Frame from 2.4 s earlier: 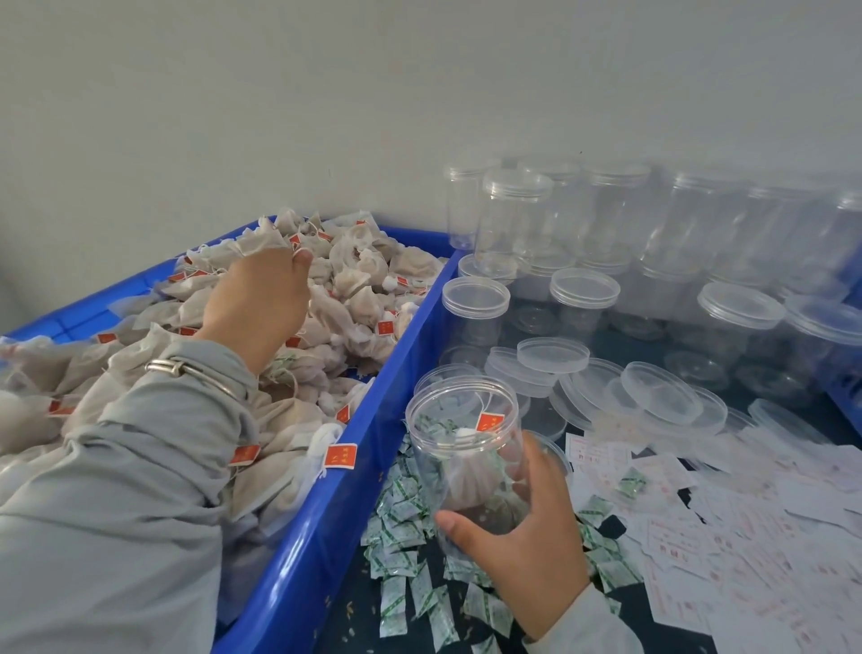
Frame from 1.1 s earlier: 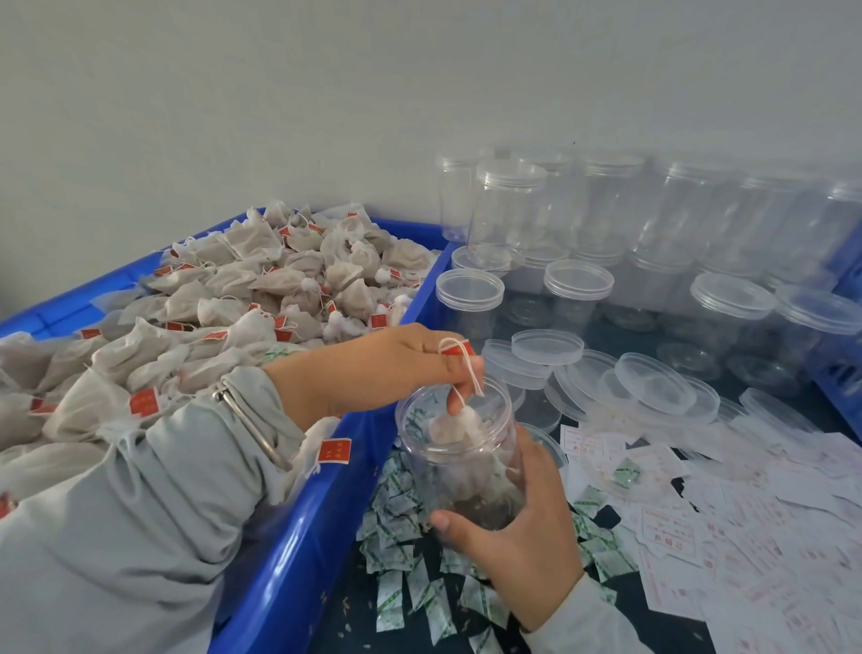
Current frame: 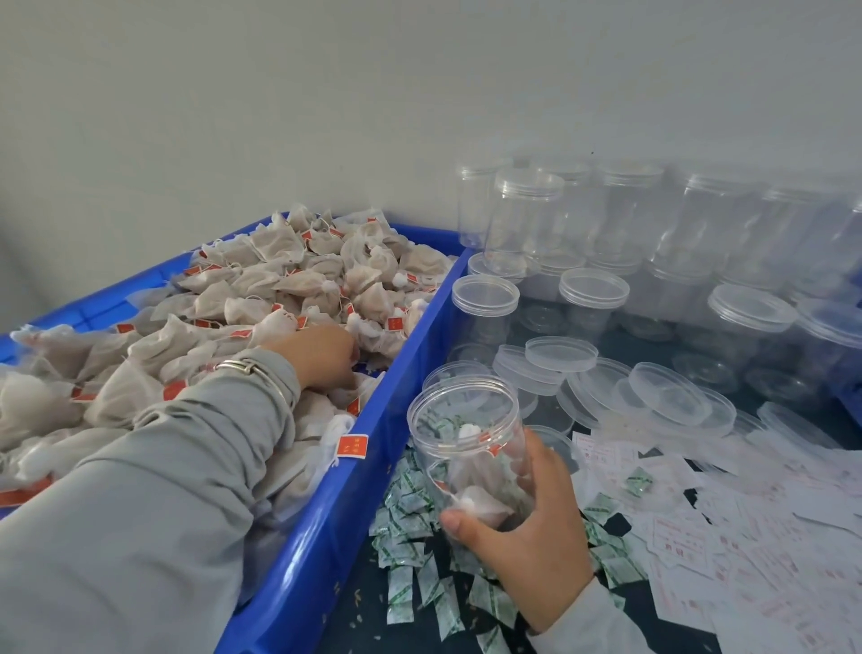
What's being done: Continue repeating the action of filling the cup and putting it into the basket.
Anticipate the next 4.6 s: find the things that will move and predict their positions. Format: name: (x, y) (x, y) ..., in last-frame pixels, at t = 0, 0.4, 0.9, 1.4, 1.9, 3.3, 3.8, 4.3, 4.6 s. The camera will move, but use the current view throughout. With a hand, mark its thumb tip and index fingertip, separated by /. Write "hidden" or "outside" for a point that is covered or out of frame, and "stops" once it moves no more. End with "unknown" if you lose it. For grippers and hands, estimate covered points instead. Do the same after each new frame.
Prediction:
tea bag with red tag: hidden hidden (329, 318) (422, 326) (473, 407) (474, 468) (475, 470) (478, 472) hidden
tea bag with red tag: hidden hidden hidden hidden hidden hidden (371, 308) (473, 394) (468, 481)
left hand: (351, 378)/(351, 363) (312, 352)/(323, 342) (325, 296)/(316, 311) (430, 283)/(441, 281) (480, 377)/(489, 372) (355, 379)/(346, 388) (362, 294)/(371, 297) (455, 356)/(470, 348) (398, 283)/(400, 276)
right hand: (442, 536)/(501, 416) (430, 547)/(484, 423) (421, 545)/(487, 423) (428, 541)/(485, 423) (433, 533)/(488, 426) (429, 535)/(483, 427) (427, 542)/(484, 433) (432, 539)/(485, 432) (431, 538)/(494, 424)

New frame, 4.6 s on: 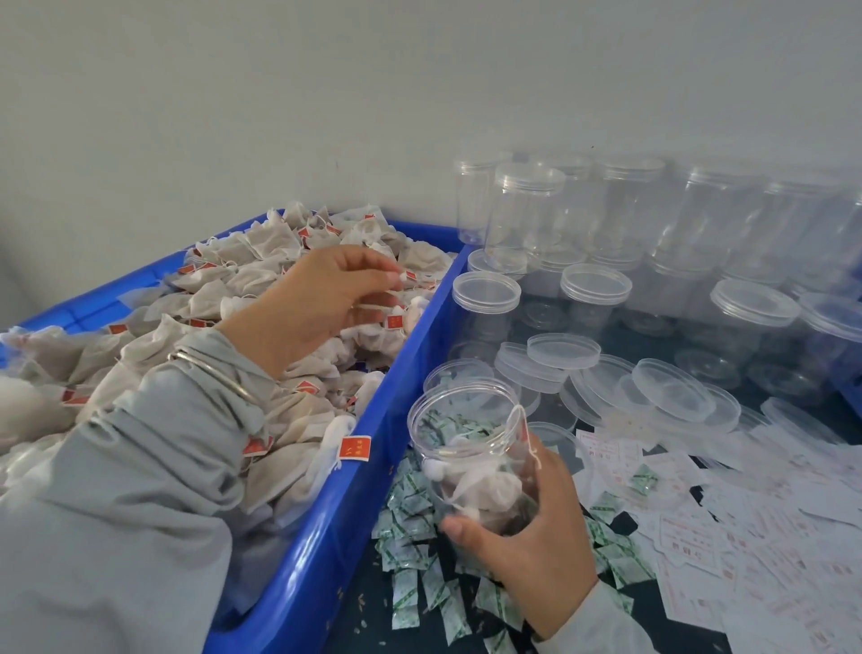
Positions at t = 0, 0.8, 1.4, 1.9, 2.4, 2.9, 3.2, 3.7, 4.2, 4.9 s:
clear plastic jar: (474, 461) (475, 458) (476, 459) (488, 460) (501, 447) (501, 459) (505, 456) (506, 449) (493, 386) (482, 379)
tea bag with red tag: (474, 483) (476, 481) (479, 478) (493, 474) (505, 470) (503, 480) (506, 479) (506, 474) hidden hidden
tea bag with red tag: hidden hidden (470, 352) (493, 415) (505, 410) (506, 409) (507, 408) (508, 407) (501, 342) (490, 339)
left hand: (399, 281)/(401, 273) (325, 314)/(309, 324) (470, 324)/(480, 325) (512, 383)/(509, 381) (473, 321)/(486, 331) (540, 428)/(543, 431) (528, 394)/(542, 408) (535, 362)/(515, 343) (534, 391)/(504, 317) (523, 390)/(483, 309)
right hand: (438, 542)/(499, 424) (440, 543)/(500, 421) (442, 544)/(498, 424) (446, 525)/(496, 439) (459, 512)/(513, 429) (458, 513)/(509, 423) (461, 515)/(516, 418) (469, 514)/(521, 415) (534, 432)/(528, 403) (497, 487)/(483, 451)

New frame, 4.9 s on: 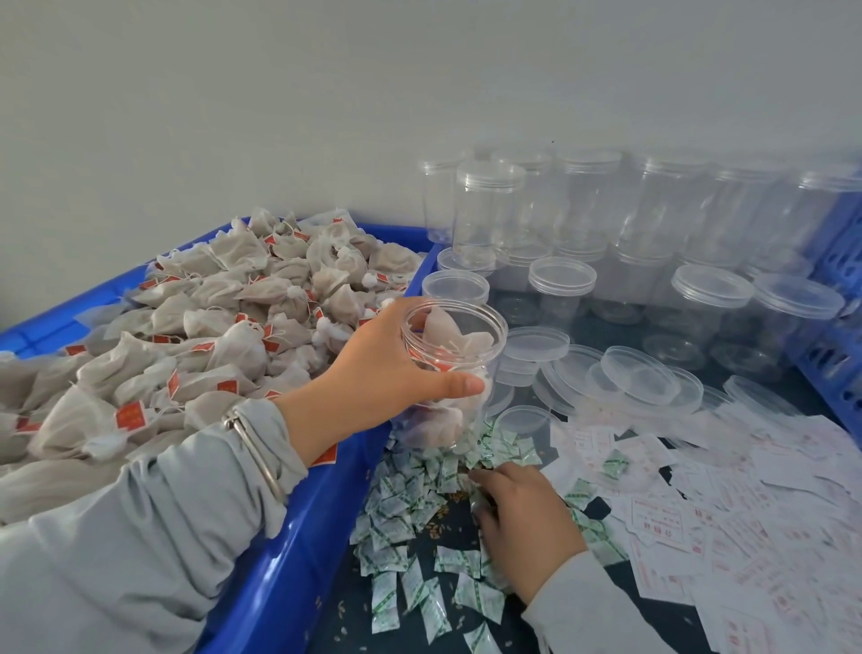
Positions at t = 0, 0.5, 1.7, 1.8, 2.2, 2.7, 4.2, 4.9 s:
clear plastic jar: (448, 378) (451, 380) (450, 387) (451, 386) (454, 390) (478, 402) (479, 411) (478, 413)
tea bag with red tag: (454, 337) (455, 343) (460, 350) (462, 354) (461, 356) (489, 353) (491, 369) (492, 370)
small green-white sachet: hidden (479, 500) (529, 442) (562, 398) (484, 353) (457, 382) (461, 398) (461, 400)
left hand: (486, 385)/(448, 308) (497, 400)/(448, 307) (494, 411)/(454, 310) (497, 422)/(459, 315) (500, 431)/(475, 325) (520, 414)/(490, 331) (523, 438)/(496, 342) (521, 442)/(497, 342)
right hand: (474, 483)/(459, 448) (451, 494)/(460, 465) (528, 445)/(523, 425) (560, 404)/(557, 378) (481, 349)/(475, 337) (654, 463)/(638, 447) (677, 463)/(681, 435) (702, 474)/(699, 431)

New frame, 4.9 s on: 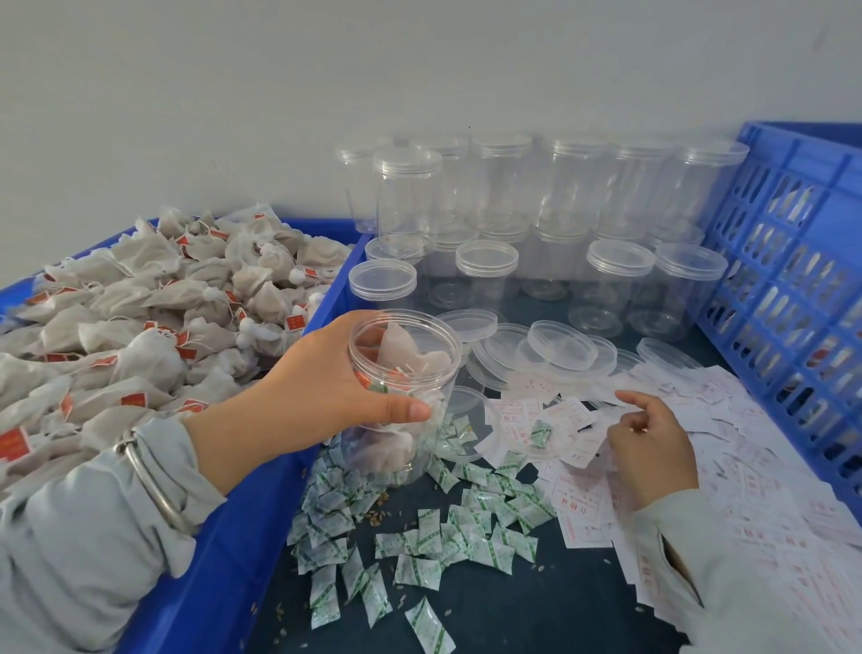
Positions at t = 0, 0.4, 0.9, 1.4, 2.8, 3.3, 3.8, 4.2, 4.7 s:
clear plastic jar: (397, 396) (398, 397) (411, 405) (413, 407) (430, 415) (793, 237) outside outside outside
tea bag with red tag: (408, 353) (410, 356) (408, 362) (417, 362) (434, 356) (831, 155) hidden hidden hidden
small green-white sachet: (379, 386) (379, 389) hidden hidden hidden (772, 230) outside outside hidden
white paper slip with red print: (593, 437) (619, 390) (418, 359) (422, 393) (451, 378) outside outside hidden hidden
left hand: (435, 418)/(416, 325) (436, 422)/(416, 325) (450, 452)/(434, 326) (455, 456)/(445, 332) (472, 464)/(454, 325) outside/(789, 159) outside outside outside
right hand: (617, 430)/(611, 391) (649, 395)/(648, 382) (437, 348)/(424, 322) (415, 396)/(419, 426) (459, 426)/(464, 409) (854, 260)/(845, 230) outside outside outside

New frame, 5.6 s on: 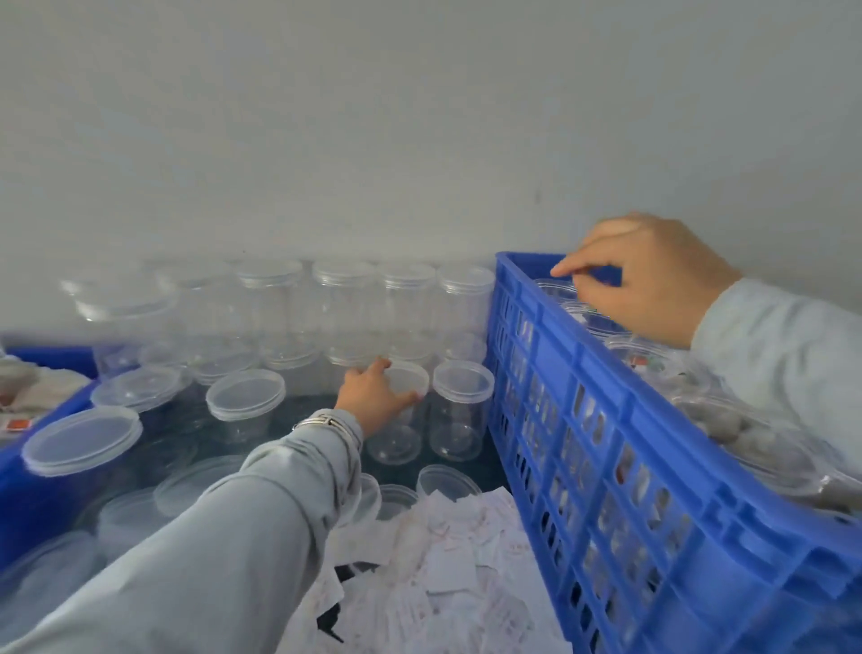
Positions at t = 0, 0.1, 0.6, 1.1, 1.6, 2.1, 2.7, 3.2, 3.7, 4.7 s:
clear plastic jar: (399, 415) (401, 416) (319, 407) outside (109, 525) (298, 466) (236, 558) (209, 576) outside outside
clear plastic lid: (403, 379) (403, 380) (284, 355) outside outside outside (42, 648) outside stops
left hand: (419, 396)/(386, 364) (429, 402)/(392, 366) (310, 399)/(284, 315) outside outside/(29, 643) outside/(37, 596) (53, 604)/(55, 622) outside outside outside
right hand: (583, 273)/(553, 270) (496, 288)/(472, 287) (304, 461)/(337, 351) outside (154, 531)/(36, 492) (264, 506)/(312, 434) (106, 636)/(245, 509) outside/(199, 525) outside outside

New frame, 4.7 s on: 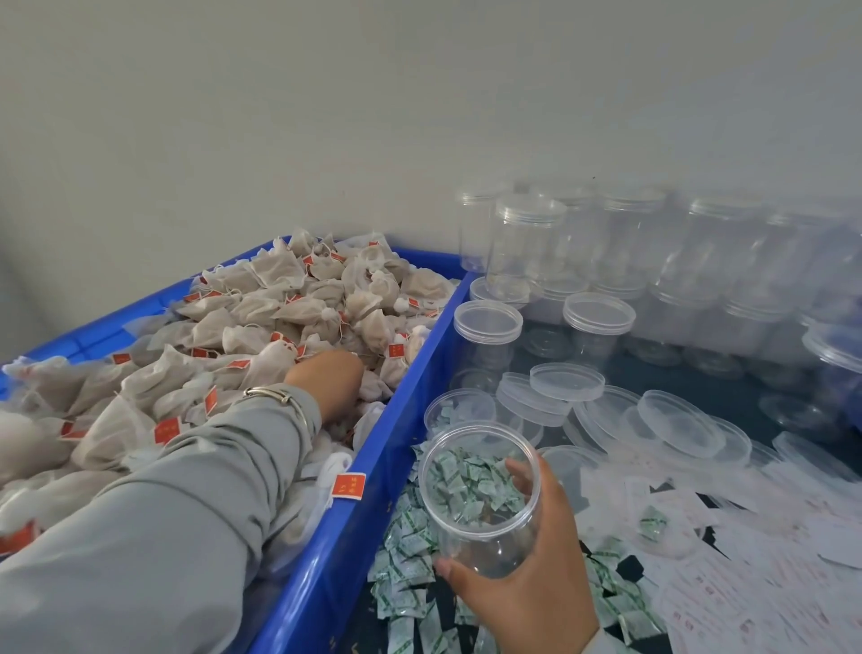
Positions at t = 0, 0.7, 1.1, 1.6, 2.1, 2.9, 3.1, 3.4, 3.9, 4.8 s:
clear plastic jar: (482, 502) (487, 497) (490, 496) (489, 509) (484, 512) (478, 513) stops
tea bag with red tag: hidden (489, 387) (479, 478) (488, 517) (484, 521) (482, 524) (481, 528) (481, 536) stops
tea bag with red tag: hidden hidden hidden hidden hidden (458, 413) (466, 456) (463, 493) (462, 559) (466, 558)
left hand: (343, 383)/(348, 382) (483, 360)/(484, 347) (494, 432)/(498, 419) (346, 329)/(363, 326) (323, 392)/(316, 385) (457, 388)/(452, 391) (469, 423)/(468, 433) (472, 458)/(480, 462) (364, 347)/(380, 340) (364, 318)/(362, 336)
right hand: (426, 592)/(500, 449) (437, 586)/(500, 451) (434, 579)/(499, 452) (427, 585)/(498, 443) (427, 591)/(500, 445) (422, 585)/(493, 448) (422, 585)/(492, 440) (414, 591)/(491, 447) (414, 601)/(481, 457) (416, 600)/(485, 458)

